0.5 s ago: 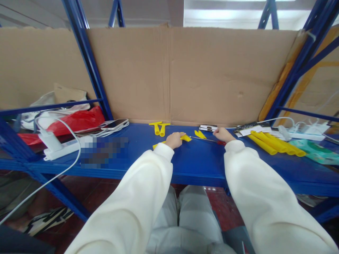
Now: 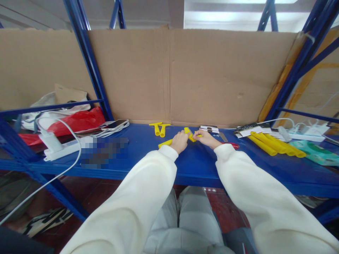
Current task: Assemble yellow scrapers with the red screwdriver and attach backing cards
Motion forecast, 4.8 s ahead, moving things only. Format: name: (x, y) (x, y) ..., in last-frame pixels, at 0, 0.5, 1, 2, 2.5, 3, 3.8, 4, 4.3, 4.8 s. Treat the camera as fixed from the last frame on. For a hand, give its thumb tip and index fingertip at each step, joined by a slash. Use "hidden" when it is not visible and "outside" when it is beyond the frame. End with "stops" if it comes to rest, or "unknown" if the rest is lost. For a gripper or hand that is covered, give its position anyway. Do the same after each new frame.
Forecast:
yellow plastic scraper: (176, 140) (177, 140) (177, 140) (186, 134) (182, 130) (179, 134) (181, 141) stops
left hand: (184, 139)/(190, 133) (185, 139)/(191, 135) (185, 138)/(192, 134) (185, 138)/(194, 131) (181, 133)/(189, 125) (183, 132)/(183, 121) (188, 138)/(186, 127) (187, 138)/(185, 127) (185, 137)/(182, 126) (189, 136)/(188, 127)
right hand: (194, 137)/(194, 138) (193, 137)/(194, 139) (193, 136)/(194, 138) (195, 133)/(196, 133) (214, 131)/(211, 131) (221, 137)/(217, 135) (218, 138)/(217, 139) (217, 138)/(217, 140) (217, 138)/(217, 139) (208, 130)/(207, 132)

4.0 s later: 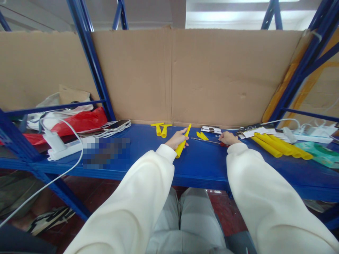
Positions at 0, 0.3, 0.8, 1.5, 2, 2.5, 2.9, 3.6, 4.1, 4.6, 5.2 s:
red-handled screwdriver: (215, 142) (215, 142) (215, 142) (215, 142) (215, 142) (215, 142) (215, 142) (215, 142) (215, 142) (215, 142) (213, 134)
left hand: (189, 138)/(186, 128) (186, 137)/(184, 127) (191, 137)/(189, 127) (195, 139)/(198, 130) (195, 138)/(199, 130) (197, 139)/(199, 129) (197, 139)/(200, 130) (190, 133)/(189, 125) (186, 134)/(182, 126) stops
right hand: (219, 139)/(219, 141) (219, 138)/(219, 140) (210, 131)/(209, 133) (198, 130)/(200, 132) (197, 129)/(199, 128) (198, 130)/(199, 132) (198, 130)/(200, 132) (201, 133)/(205, 134) (216, 145)/(221, 143) (218, 146)/(221, 144) (215, 139)/(219, 138)

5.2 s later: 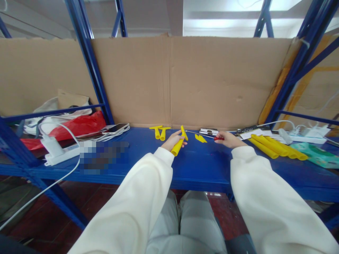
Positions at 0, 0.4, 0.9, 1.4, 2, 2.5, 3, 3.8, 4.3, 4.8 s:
right hand: (213, 141)/(217, 140) (214, 141)/(217, 140) (214, 141)/(217, 139) (214, 140)/(216, 140) (209, 144)/(215, 140) (209, 144)/(213, 141) stops

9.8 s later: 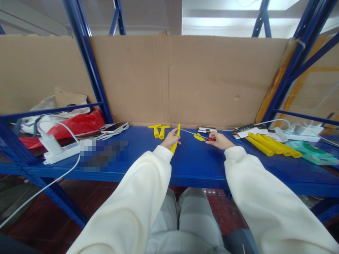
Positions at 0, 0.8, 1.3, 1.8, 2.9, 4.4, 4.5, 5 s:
right hand: (205, 141)/(209, 139) (205, 142)/(209, 140) (205, 141)/(209, 141) (206, 141)/(209, 142) (212, 144)/(212, 144) (212, 141)/(212, 142) (211, 140)/(212, 140) (209, 131)/(215, 128)

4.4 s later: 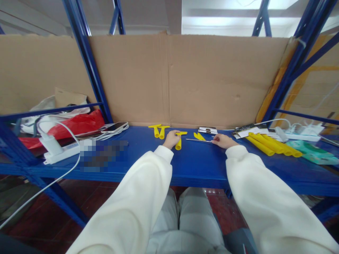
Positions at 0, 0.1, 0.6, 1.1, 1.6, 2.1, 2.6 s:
black and white backing card: (208, 130) (208, 130) (208, 130) (207, 129) (207, 129) (206, 122) (197, 124)
right hand: (212, 141)/(212, 141) (212, 139)/(212, 140) (210, 130)/(215, 128) (211, 130)/(216, 129) (208, 130)/(214, 128) (209, 123)/(213, 121) (201, 123)/(206, 121)

